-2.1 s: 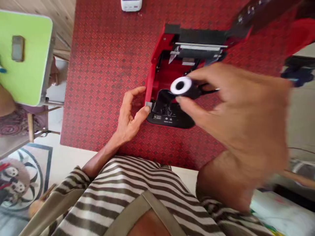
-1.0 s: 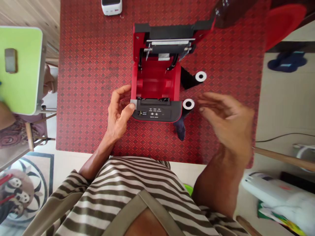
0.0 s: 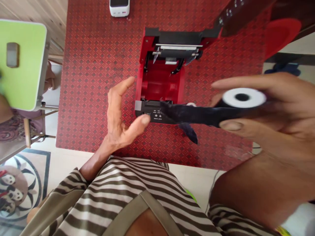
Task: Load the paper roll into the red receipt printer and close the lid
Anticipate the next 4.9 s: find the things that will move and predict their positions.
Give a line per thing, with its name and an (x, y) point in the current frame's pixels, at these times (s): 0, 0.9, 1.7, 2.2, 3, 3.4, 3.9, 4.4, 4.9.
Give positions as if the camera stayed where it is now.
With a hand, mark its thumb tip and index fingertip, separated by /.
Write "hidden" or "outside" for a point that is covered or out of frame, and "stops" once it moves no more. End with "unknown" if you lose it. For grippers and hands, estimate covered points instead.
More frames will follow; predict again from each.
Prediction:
red and black receipt printer: (165, 77) (165, 77) (165, 77) (165, 81) (166, 88) (164, 88) stops
black paper roll with white end: (236, 105) (158, 87) (156, 88) (157, 91) stops
left hand: (143, 130)/(134, 81) (147, 108)/(156, 105) (155, 111)/(153, 99) (154, 103)/(158, 104) (155, 107)/(159, 107) (159, 110)/(160, 107) (143, 94)/(135, 74) (143, 95)/(137, 76) (138, 109)/(136, 83)
right hand: (197, 124)/(207, 89) (156, 93)/(155, 94) (150, 93)/(154, 93) unknown

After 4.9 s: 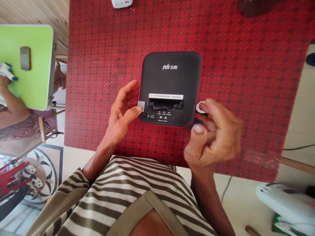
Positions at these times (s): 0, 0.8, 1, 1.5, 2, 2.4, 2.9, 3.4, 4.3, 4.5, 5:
red and black receipt printer: (169, 88) (169, 88) (170, 74) (171, 72) (170, 69) (171, 69) (171, 73) (172, 73) (172, 73) (172, 70) (172, 70)
black paper roll with white end: (200, 109) (200, 109) (200, 109) (200, 109) (200, 109) (200, 109) (200, 109) (200, 109) (222, 108) (287, 108) (173, 83)
black paper roll with white end: (162, 89) (162, 89) (162, 89) (162, 89) (160, 86) (166, 88) (247, 63) (210, 74) stops
left hand: (141, 109)/(139, 81) (140, 102)/(138, 81) (142, 104)/(137, 82) (141, 108)/(139, 83) (144, 110)/(139, 84) (144, 111)/(139, 84) (142, 109)/(139, 83) (136, 107)/(138, 83) (138, 110)/(136, 82) (151, 138)/(131, 80) (151, 125)/(166, 111)
right hand: (192, 127)/(212, 101) (186, 130)/(203, 107) (188, 130)/(203, 107) (177, 92)/(167, 88) (163, 89)/(156, 90) (165, 89)/(157, 90) (226, 66)/(242, 58) (201, 80)/(207, 72) (203, 115)/(208, 103) (227, 116)/(246, 87) (174, 92)/(164, 80)

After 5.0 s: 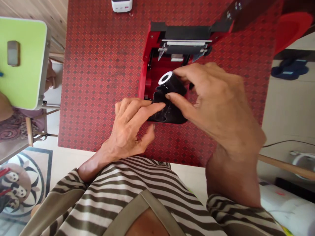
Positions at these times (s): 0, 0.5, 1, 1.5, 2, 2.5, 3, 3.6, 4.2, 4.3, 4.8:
red and black receipt printer: (171, 72) (171, 72) (171, 72) (171, 72) (171, 72) (171, 72) (170, 74) (168, 87) stops
black paper roll with white end: (171, 84) (159, 87) (158, 85) (161, 85) (162, 88) stops
left hand: (151, 123)/(166, 109) (148, 100)/(157, 100) (149, 97)/(156, 99) (154, 97)/(159, 98) (154, 99)/(163, 103) (151, 108)/(164, 109) (150, 108)/(163, 110) (150, 108)/(162, 111) (146, 95)/(136, 69) (145, 95)/(137, 71) (147, 95)/(140, 75)
right hand: (172, 92)/(162, 81) (168, 87)/(157, 89) (165, 84)/(157, 89) (169, 95)/(150, 99) (176, 103)/(161, 101) (174, 115)/(162, 106) (198, 43)/(175, 37) (198, 106)/(173, 96) (191, 109)/(178, 99) stops

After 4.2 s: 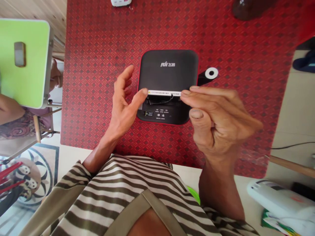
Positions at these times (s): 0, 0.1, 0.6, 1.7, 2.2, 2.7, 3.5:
red and black receipt printer: (167, 86) (168, 85) (168, 86) (167, 86) (167, 85) (169, 72) (168, 69)
left hand: (144, 94)/(134, 67) (144, 94)/(136, 69) (145, 94)/(139, 72) (142, 105)/(138, 85) (140, 103)/(136, 85) (141, 104)/(137, 85) (144, 105)/(140, 84)
right hand: (190, 110)/(176, 99) (191, 110)/(176, 99) (190, 112)/(175, 98) (181, 127)/(179, 106) (181, 126)/(176, 109) (192, 108)/(189, 93) (150, 85)/(152, 89)

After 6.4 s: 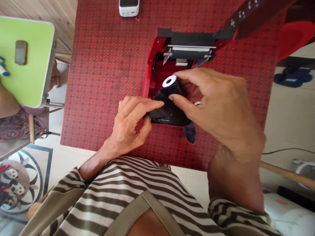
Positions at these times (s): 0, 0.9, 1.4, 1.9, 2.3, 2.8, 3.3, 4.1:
red and black receipt printer: (175, 75) (175, 75) (175, 75) (175, 82) (175, 88) (172, 90) (170, 90) (168, 91)
black paper roll with white end: (174, 87) (161, 88) (161, 88) (166, 92) stops
left hand: (147, 116)/(170, 105) (163, 107)/(161, 101) (156, 100)/(160, 100) (163, 106)/(166, 109) (163, 111)/(166, 110) (167, 113)/(167, 112) (146, 97)/(142, 74) (147, 100)/(143, 81)
right hand: (173, 95)/(164, 85) (156, 90)/(163, 92) (165, 89)/(158, 95) unknown

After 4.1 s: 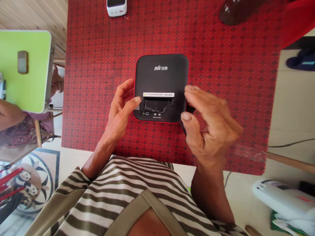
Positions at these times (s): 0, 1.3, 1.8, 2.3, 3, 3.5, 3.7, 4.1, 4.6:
red and black receipt printer: (160, 88) (164, 74) (163, 74) (163, 71) (163, 70) (162, 75) stops
black paper roll with white end: (156, 89) (156, 89) (156, 89) (154, 87) (161, 89) (228, 62) (219, 64) (207, 72) (205, 73)
left hand: (139, 99)/(136, 80) (138, 103)/(136, 87) (138, 108)/(134, 86) (142, 114)/(136, 86) (143, 114)/(136, 87) (140, 113)/(134, 86) stops
right hand: (183, 112)/(178, 92) (185, 119)/(179, 108) (181, 96)/(171, 92) (154, 87)/(149, 90) (159, 93)/(155, 90) (213, 65)/(223, 59) (206, 67)/(211, 64) (196, 76)/(203, 69) (197, 107)/(200, 95)

